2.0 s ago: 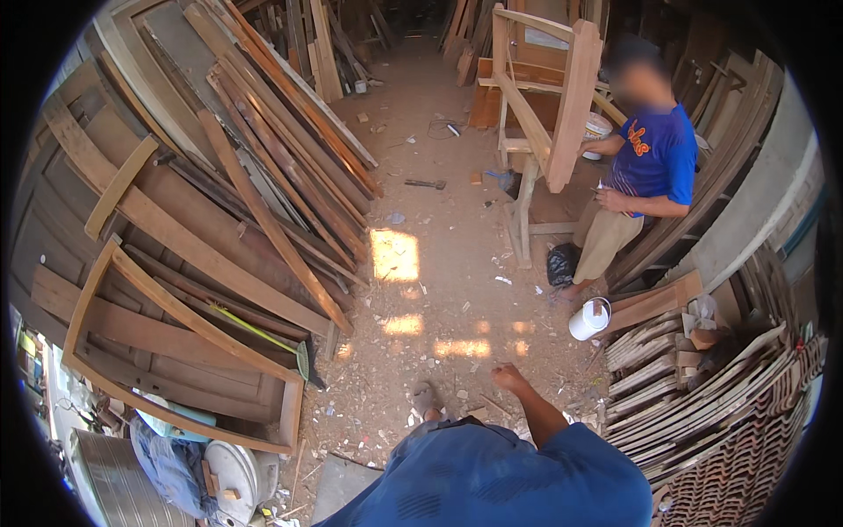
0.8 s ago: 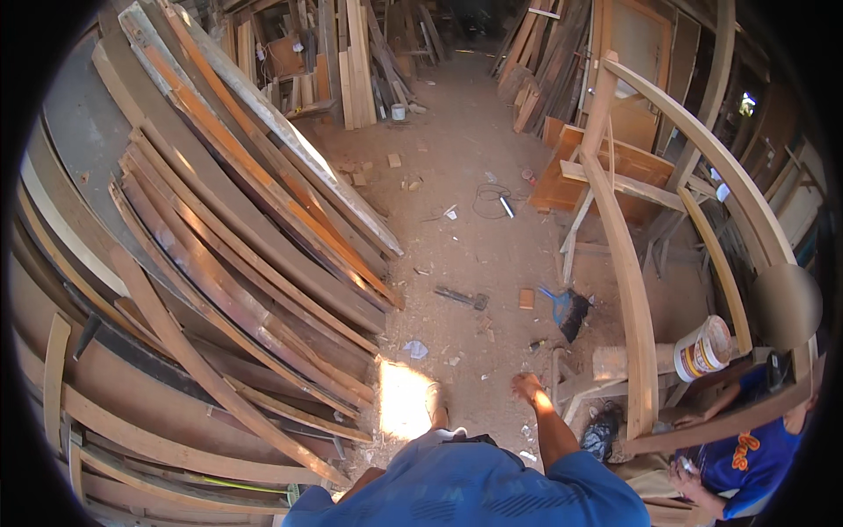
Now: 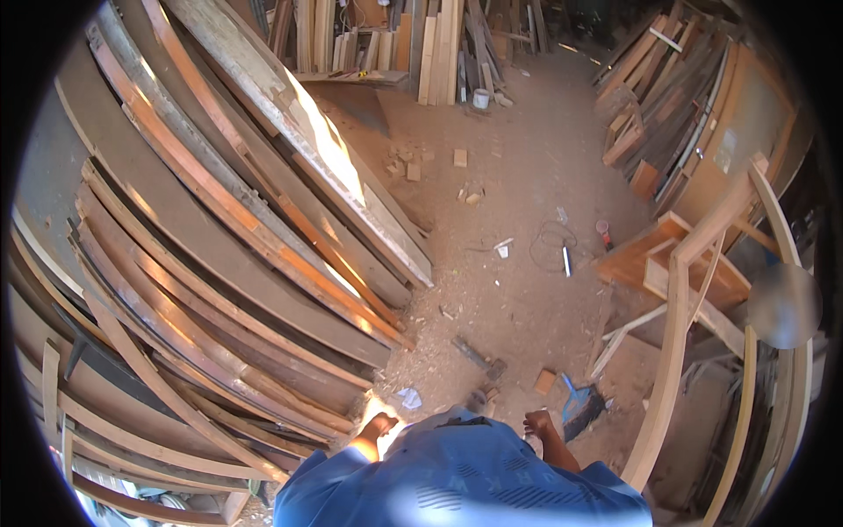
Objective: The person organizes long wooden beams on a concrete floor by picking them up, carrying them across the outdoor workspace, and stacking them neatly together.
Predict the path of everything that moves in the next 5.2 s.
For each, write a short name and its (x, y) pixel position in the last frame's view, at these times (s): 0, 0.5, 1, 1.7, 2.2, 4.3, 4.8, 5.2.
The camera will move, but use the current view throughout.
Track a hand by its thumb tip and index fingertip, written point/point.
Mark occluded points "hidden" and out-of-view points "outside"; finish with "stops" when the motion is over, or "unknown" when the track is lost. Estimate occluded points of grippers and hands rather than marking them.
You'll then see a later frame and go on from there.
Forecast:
left hand: (397, 421)/(391, 428) (418, 347)/(424, 344) (351, 433)/(356, 423) (311, 476)/(311, 467) outside outside outside unknown
right hand: (524, 415)/(524, 418) (429, 306)/(416, 323) (346, 469)/(358, 484) (315, 519)/outside outside outside unknown

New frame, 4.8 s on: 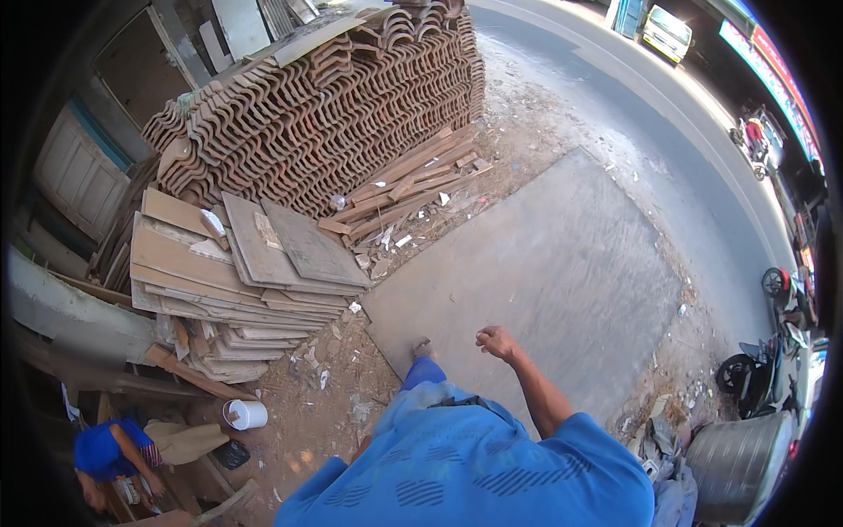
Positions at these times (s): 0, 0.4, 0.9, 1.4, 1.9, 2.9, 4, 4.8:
left hand: (380, 440)/(380, 445) (394, 292)/(390, 299) (443, 235)/(441, 241) (470, 197)/(470, 203) (462, 136)/(459, 141) (504, 150)/(495, 159) stops
right hand: (480, 335)/(480, 338) (530, 307)/(528, 313) (560, 261)/(560, 262) (537, 127)/(537, 134) (532, 132)/(536, 134) (454, 132)/(451, 131) (449, 152)/(446, 150) (450, 153)/(446, 152)

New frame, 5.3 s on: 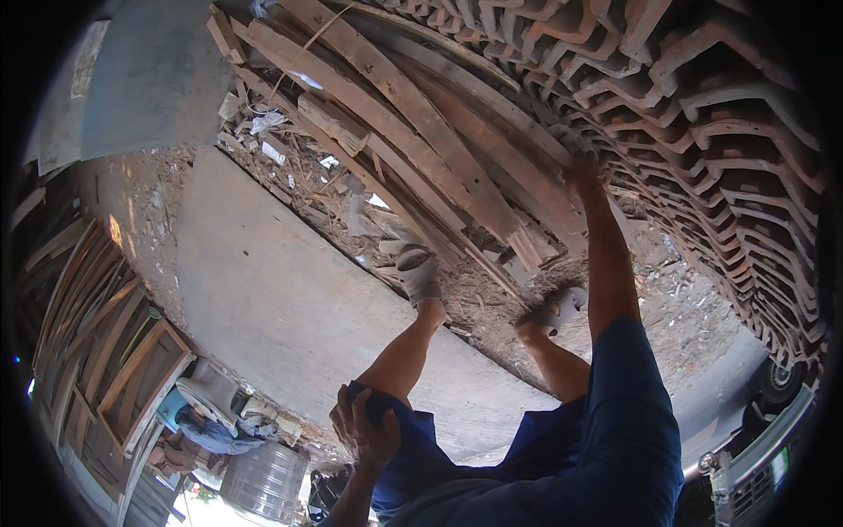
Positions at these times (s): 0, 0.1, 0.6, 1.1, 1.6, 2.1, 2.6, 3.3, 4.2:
brown wooden plank with a splintered end: (481, 99) (490, 91) (360, 139) outside hidden outside (707, 506) hidden hidden
left hand: (389, 413)/(367, 393) (392, 410)/(373, 391) (409, 409)/(397, 390) (419, 433)/(413, 406) (435, 477)/(499, 496) (497, 520)/(539, 490) (653, 474)/(665, 439) unknown
right hand: (571, 174)/(578, 160) (582, 177)/(588, 162) (537, 283)/(558, 265) (529, 506)/(549, 486) outside outside outside/(663, 526) (692, 469)/(686, 467) unknown

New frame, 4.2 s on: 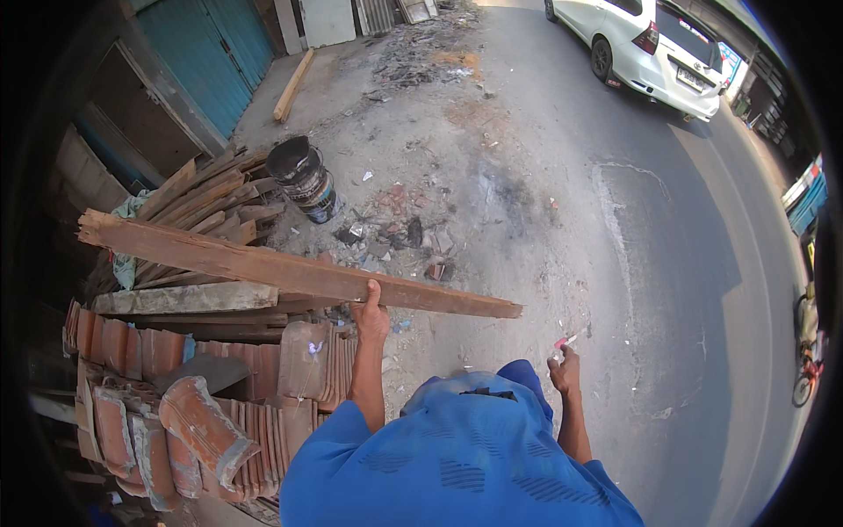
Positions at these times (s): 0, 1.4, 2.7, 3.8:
brown wooden plank with a splintered end: (310, 277) (417, 101) (373, 79) (317, 74)
left hand: (373, 283)/(367, 273) (424, 97)/(426, 100) (330, 103)/(330, 109) (286, 112)/(287, 114)
right hand: (551, 361)/(565, 345) (518, 120)/(518, 116) (410, 70)/(415, 70) (338, 63)/(342, 64)

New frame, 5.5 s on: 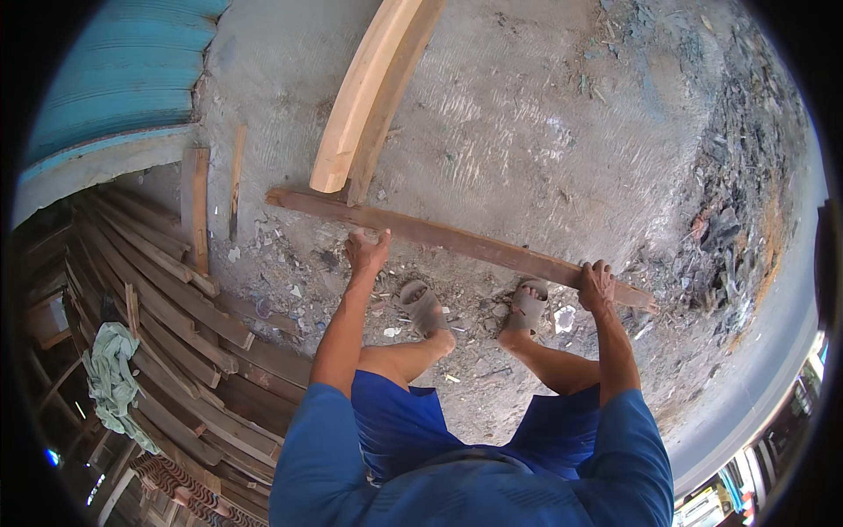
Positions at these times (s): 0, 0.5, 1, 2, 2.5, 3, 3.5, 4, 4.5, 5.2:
brown wooden plank with a splintered end: (461, 242) (445, 222) (439, 201) (423, 150) (425, 152) (426, 151) (431, 153) (426, 147) (445, 154) (434, 150)
stacked pair of long pale wooden beams: (373, 86) (369, 68) (372, 57) (382, 55) stops
left hand: (385, 233)/(359, 232) (362, 193)/(341, 182) (359, 196)/(341, 184) (364, 196)/(347, 186) stops
right hand: (588, 288)/(590, 271) (524, 253)/(531, 230) (506, 231)/(512, 209) (499, 187)/(499, 168) (498, 189)/(494, 173) (503, 188)/(503, 179) (501, 192)/(507, 178) (516, 190)/(515, 180) (524, 193)/(526, 183) (511, 198)/(522, 176)

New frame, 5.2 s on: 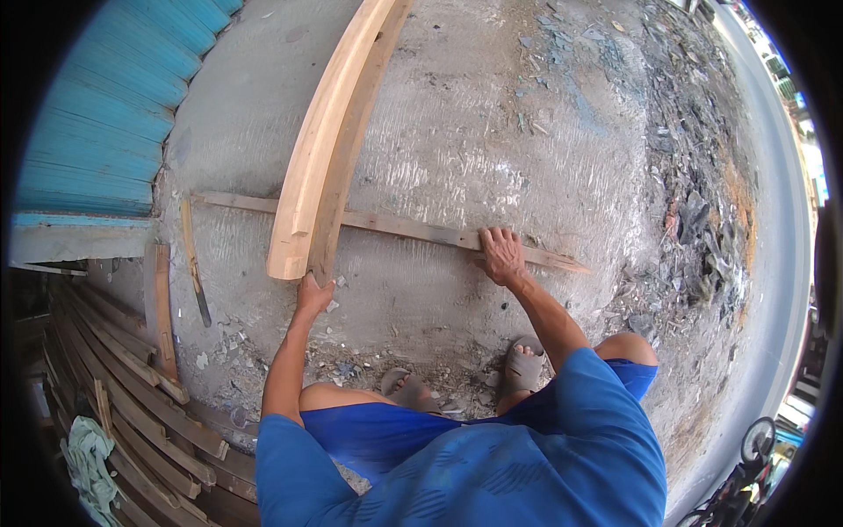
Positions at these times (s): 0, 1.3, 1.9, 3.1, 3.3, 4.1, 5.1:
stacked pair of long pale wooden beams: (329, 136) (321, 134) (329, 119) (328, 132) (318, 141) (345, 92) (336, 101)
right hand: (479, 258)/(485, 232) (485, 247)/(479, 232) (484, 250)/(485, 237) (458, 233)/(458, 225) (453, 238)/(453, 230) (461, 240)/(463, 228) (464, 239)/(464, 230)

